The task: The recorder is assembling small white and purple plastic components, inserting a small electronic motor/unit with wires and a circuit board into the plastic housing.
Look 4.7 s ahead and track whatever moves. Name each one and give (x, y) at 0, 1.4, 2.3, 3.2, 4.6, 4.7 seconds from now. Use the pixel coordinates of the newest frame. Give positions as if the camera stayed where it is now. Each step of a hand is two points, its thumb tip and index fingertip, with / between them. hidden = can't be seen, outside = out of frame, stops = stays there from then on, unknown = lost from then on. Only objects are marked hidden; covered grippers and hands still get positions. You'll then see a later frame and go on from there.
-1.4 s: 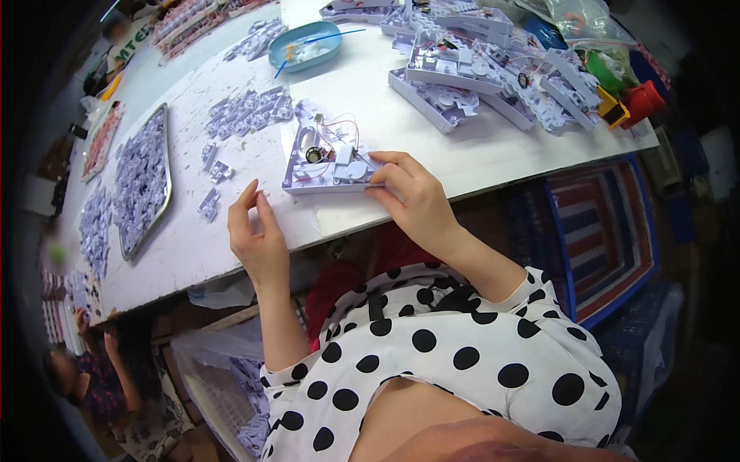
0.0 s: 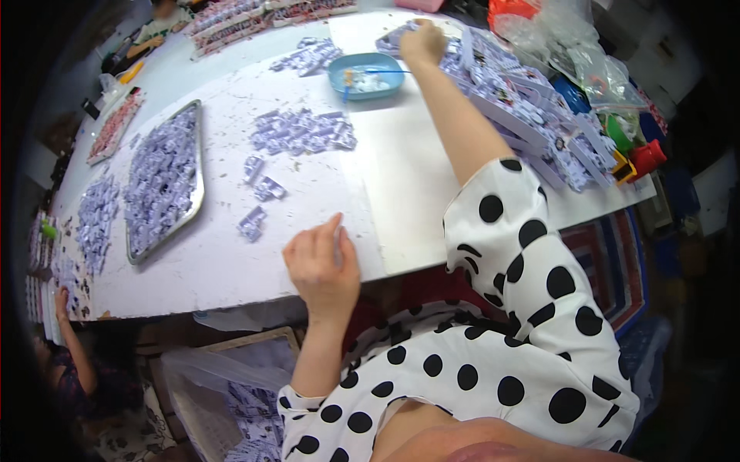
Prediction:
triangular lavender plastic housing: hidden (398, 206) (424, 193) (431, 222) stops
small motor with blue cap and wires: hidden (387, 227) (400, 221) (404, 200) (374, 225) (368, 226)
left hand: (335, 236)/(333, 219) (393, 244)/(408, 217) (397, 232)/(400, 210) (393, 209)/(390, 188) (377, 239)/(373, 214) (373, 242)/(366, 217)
right hand: (398, 33)/(408, 26) (437, 216)/(437, 204) (415, 227)/(424, 216) (417, 212)/(420, 201) (437, 229)/(424, 204) (423, 232)/(414, 207)

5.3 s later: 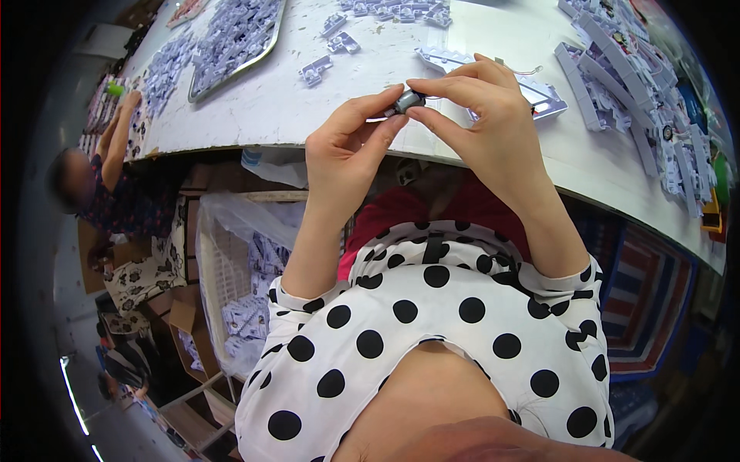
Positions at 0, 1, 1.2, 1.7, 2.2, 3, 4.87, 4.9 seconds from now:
small motor with blue cap and wires: (407, 102) (462, 62) (481, 36) (498, 23) (492, 24) (480, 26) (430, 18) (431, 19)
left hand: (397, 121)/(395, 87) (316, 78)/(300, 53) (315, 79)/(303, 59) (334, 83)/(321, 59) (483, 112)/(477, 89) (483, 56)/(482, 8) (433, 33)/(419, 11) (435, 34)/(421, 13)
right hand: (419, 112)/(417, 84) (474, 75)/(473, 61) (504, 47)/(493, 35) (523, 29)/(505, 27) (559, 17)/(533, 6) (514, 25)/(494, 15) (512, 88)/(508, 76) (512, 84)/(508, 72)

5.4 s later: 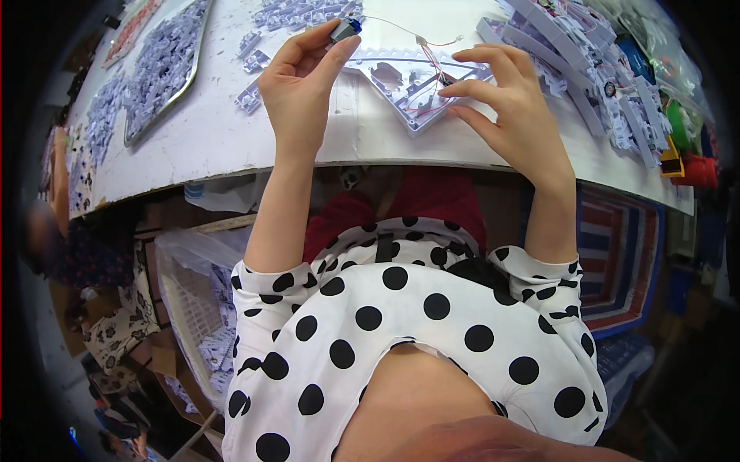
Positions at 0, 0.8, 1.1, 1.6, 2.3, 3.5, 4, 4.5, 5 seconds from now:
triangular lavender plastic housing: (416, 88) (417, 93) (427, 92) stops
small motor with blue cap and wires: (345, 30) (351, 42) (368, 23) (449, 4) (385, 4) (325, 90) (314, 91) (394, 104) (394, 56)
left hand: (352, 44)/(337, 24) (358, 56)/(343, 35) (371, 43)/(355, 15) (441, 24)/outside (387, 20)/(374, 0) (332, 102)/(316, 80) (316, 102)/(307, 82) (388, 115)/(389, 88) (386, 72)/(402, 48)
right hand: (456, 102)/(453, 91) (460, 103)/(454, 96) (445, 68)/(433, 60) (463, 78)/(454, 74) (461, 33)/(449, 6) (406, 150)/(401, 139) (376, 180)/(371, 158) (374, 174)/(374, 156) (444, 136)/(463, 115)

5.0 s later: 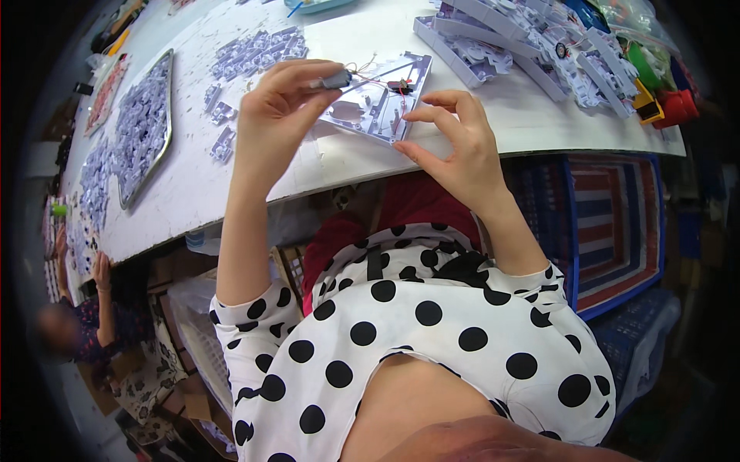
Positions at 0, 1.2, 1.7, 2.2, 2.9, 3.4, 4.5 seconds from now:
triangular lavender plastic housing: (379, 100) (370, 98) (370, 92) (369, 97) stops
small motor with blue cap and wires: (335, 80) (370, 110) stops
left hand: (331, 97)/(338, 71) (340, 141)/(341, 123) (343, 144)/(344, 128) (342, 142)/(343, 127) (342, 146)/(341, 128) (342, 146)/(336, 125) (341, 140)/(331, 124)

